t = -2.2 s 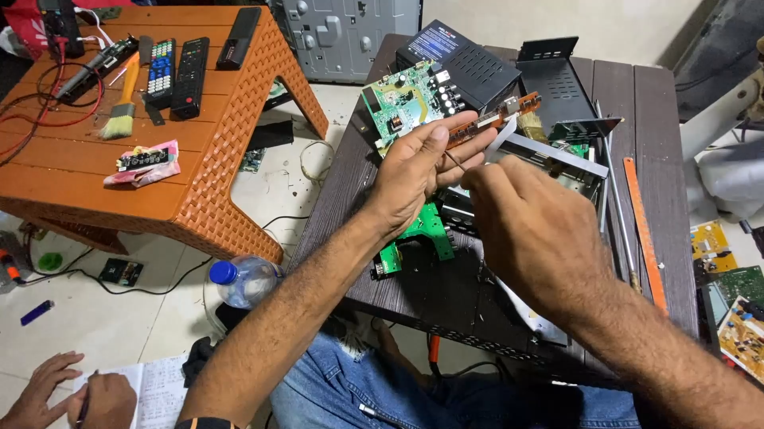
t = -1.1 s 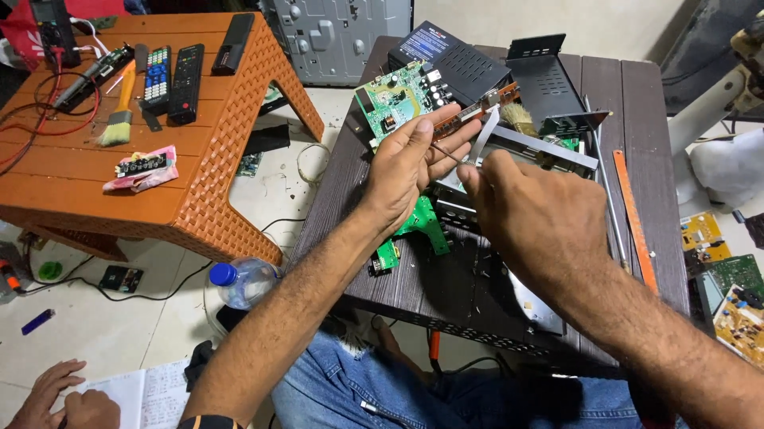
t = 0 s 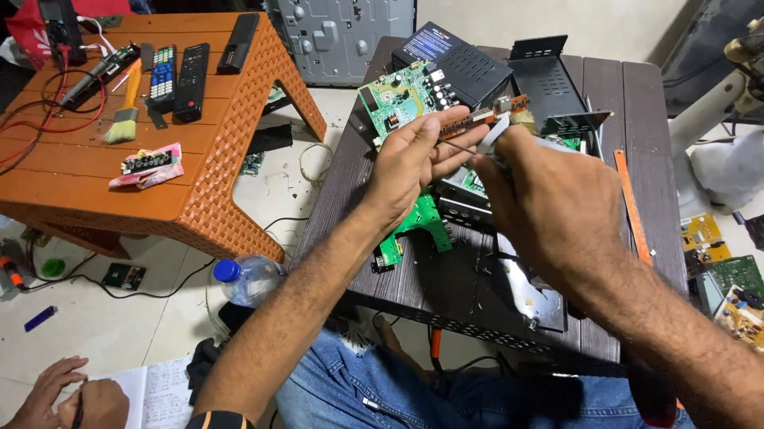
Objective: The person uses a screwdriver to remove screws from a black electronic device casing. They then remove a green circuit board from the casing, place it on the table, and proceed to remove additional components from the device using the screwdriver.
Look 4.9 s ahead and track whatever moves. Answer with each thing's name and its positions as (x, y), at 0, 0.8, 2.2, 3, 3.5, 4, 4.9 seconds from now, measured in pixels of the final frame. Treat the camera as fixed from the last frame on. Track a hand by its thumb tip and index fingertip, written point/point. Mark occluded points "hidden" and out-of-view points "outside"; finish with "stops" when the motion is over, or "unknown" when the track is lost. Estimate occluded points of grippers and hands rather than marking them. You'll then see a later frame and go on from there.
green-handled screwdriver: (475, 154) (463, 153) (476, 149) (472, 161) (482, 161) (482, 160) (532, 111)
left hand: (437, 119)/(466, 112) (436, 115)/(465, 111) (438, 115)/(463, 107) (438, 120)/(471, 111) (445, 122)/(473, 110) (450, 123)/(475, 111) (450, 111)/(457, 81)
right hand: (475, 159)/(510, 172) (466, 164)/(491, 165) (486, 146)/(481, 151) (472, 176)/(497, 190) (491, 160)/(500, 197) (488, 164)/(508, 200) (505, 126)/(517, 100)

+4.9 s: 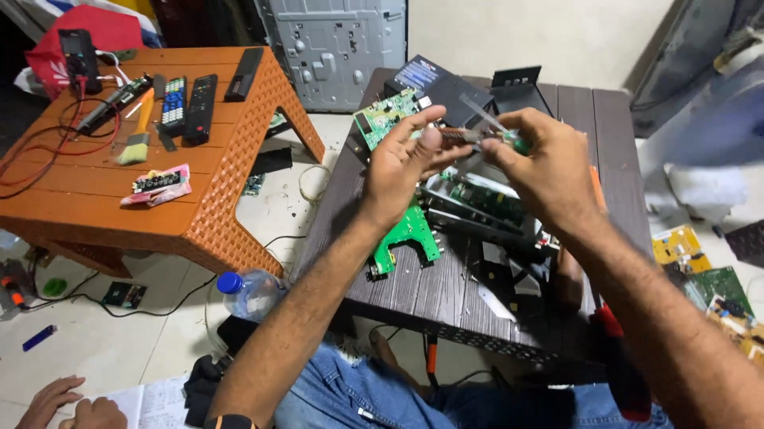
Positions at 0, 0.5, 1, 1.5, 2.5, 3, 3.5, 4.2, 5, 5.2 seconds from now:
narrow circuit board with ribbon cable: (460, 135) (513, 147) (515, 126) (506, 111) (497, 115) stops
green-handled screwdriver: (506, 132) (546, 173) (596, 226) (558, 198) (538, 171) (537, 170) (535, 170) (534, 170) (530, 166) (529, 163)
left hand: (433, 132)/(440, 107) (499, 151)/(518, 133) (506, 146)/(521, 109) (491, 128)/(505, 90) (485, 127)/(501, 101) (482, 126)/(498, 100) (480, 126)/(496, 100) (479, 126)/(495, 98) (484, 132)/(499, 100) (485, 135)/(495, 98)
right hand: (483, 145)/(493, 123) (487, 156)/(492, 125) (616, 230)/(589, 210) (567, 199)/(547, 203) (543, 174)/(533, 176) (541, 174)/(532, 174) (537, 175)/(531, 172) (536, 174)/(528, 173) (529, 169)/(508, 166) (525, 169)/(510, 162)

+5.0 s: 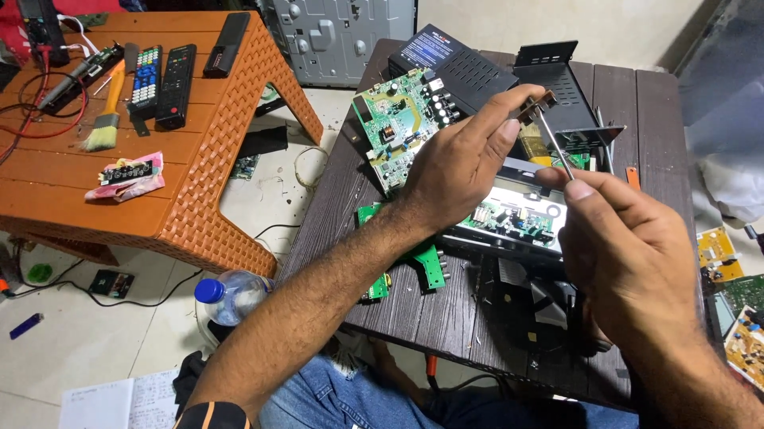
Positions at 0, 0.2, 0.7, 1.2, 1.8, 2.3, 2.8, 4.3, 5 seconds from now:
narrow circuit board with ribbon cable: (531, 110) (533, 108) (532, 109) (535, 114) (536, 118) (531, 116) (523, 109) (517, 114) (507, 115)
green-handled screwdriver: (572, 179) (571, 175) (575, 164) (584, 164) (585, 169) (575, 158) (589, 161) (613, 159) (610, 171)
left hand: (513, 128)/(534, 86) (512, 132)/(528, 83) (515, 140)/(525, 89) (518, 139)/(530, 92) (521, 142)/(534, 97) (515, 141)/(522, 97) (510, 139)/(516, 89) (504, 138)/(511, 95) (499, 136)/(506, 103)
right hand: (572, 184)/(542, 175) (566, 183)/(544, 170) (571, 192)/(577, 157) (590, 176)/(561, 164) (583, 180)/(547, 167) (563, 183)/(574, 139) (599, 161)/(574, 143) (598, 149)/(610, 111) (592, 175)/(614, 137)

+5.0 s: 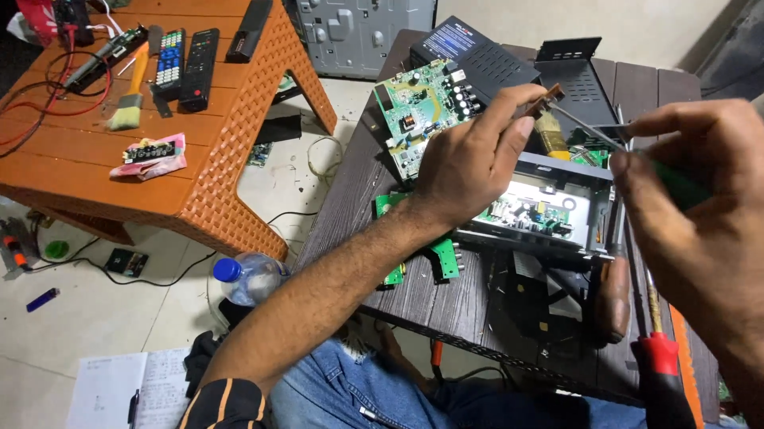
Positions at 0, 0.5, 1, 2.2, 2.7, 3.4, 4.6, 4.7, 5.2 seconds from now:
narrow circuit board with ribbon cable: (536, 105) (539, 102) (543, 103) (544, 118) (541, 113) (546, 118) (531, 124) stops
green-handled screwdriver: (639, 161) (626, 153) (640, 164) (632, 171) (628, 171) (619, 184) (634, 235) (638, 235) (656, 298)
left hand: (526, 125)/(535, 93) (526, 124)/(538, 92) (530, 124)/(542, 93) (526, 135)/(539, 106) (522, 134)/(535, 105) (528, 136)/(543, 108) stops
right hand: (620, 165)/(646, 127) (640, 141)/(623, 141) (681, 141)/(637, 136) (602, 174)/(604, 160) (609, 166)/(639, 202) (600, 179)/(643, 175) (628, 241)/(622, 231) (632, 240)/(625, 232) (643, 309)/(623, 282)

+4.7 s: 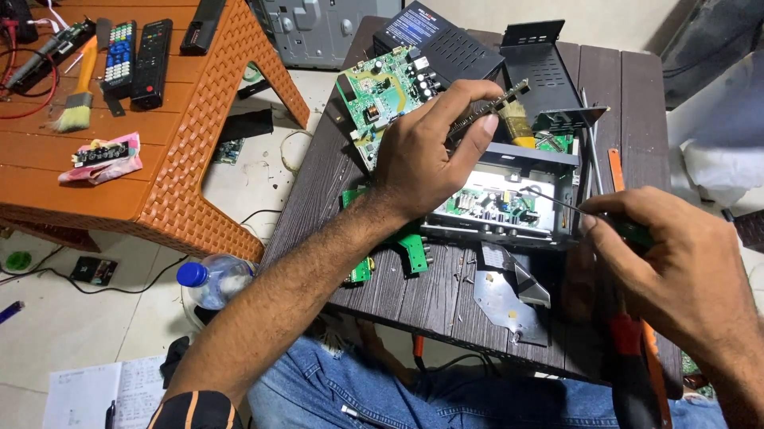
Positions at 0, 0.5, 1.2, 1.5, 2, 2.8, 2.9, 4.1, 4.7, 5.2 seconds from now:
narrow circuit board with ribbon cable: (487, 110) (488, 111) (489, 131) (483, 153) (459, 157) (478, 152) (485, 156) (481, 169) (483, 166) (520, 156)
green-handled screwdriver: (599, 218) (615, 280) (562, 305) (540, 310) (543, 316) stops
left hand: (490, 119)/(494, 94) (490, 123)/(495, 97) (473, 152)/(506, 106) (471, 155)/(501, 146) (467, 165)/(478, 147) (456, 160)/(460, 107) (456, 155)/(459, 120) (489, 152)/(506, 83) (494, 121)/(521, 94) (483, 153)/(494, 125)
right hand: (593, 223)/(587, 215) (601, 292)/(583, 266) (551, 316)/(558, 301) (535, 319)/(552, 306) (567, 310)/(586, 278) (544, 169)/(543, 154) (547, 172)/(548, 162) (541, 175)/(561, 113) (541, 169)/(551, 149) (567, 181)/(588, 173)

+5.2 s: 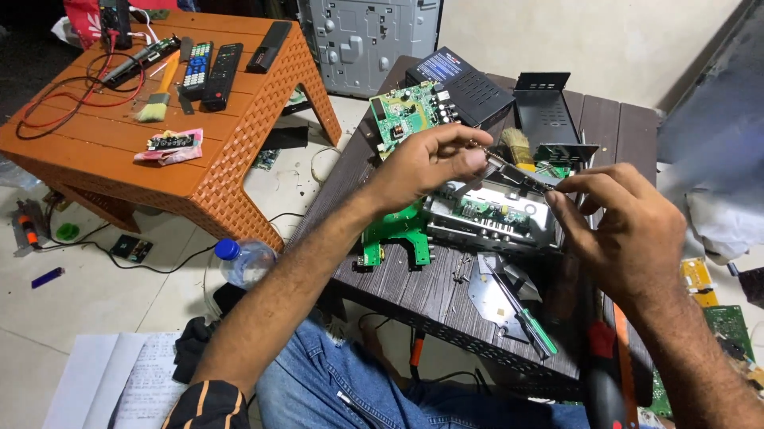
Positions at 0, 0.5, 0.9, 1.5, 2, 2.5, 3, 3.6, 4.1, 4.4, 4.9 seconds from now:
narrow circuit board with ribbon cable: (511, 169) (514, 169) (527, 173) (511, 204) (519, 213) (515, 190) (502, 164) (489, 179) (482, 185) stops
left hand: (478, 160)/(492, 143) (482, 173)/(494, 145) (481, 178)/(494, 138) (474, 204)/(477, 189) (469, 206)/(473, 196) (473, 184)/(475, 173) (460, 154)/(463, 130) (450, 171)/(451, 157) (446, 177)/(443, 167) (447, 178)/(444, 166) (448, 168)/(447, 162)
right hand: (549, 194)/(567, 190) (554, 209)/(555, 193) (555, 201)/(572, 180) (556, 219)/(579, 216) (571, 234)/(579, 222) (558, 221)/(575, 193) (548, 198)/(555, 175) (535, 209)/(537, 185) (526, 212)/(524, 191) (522, 213)/(528, 193) (533, 209)/(530, 193)

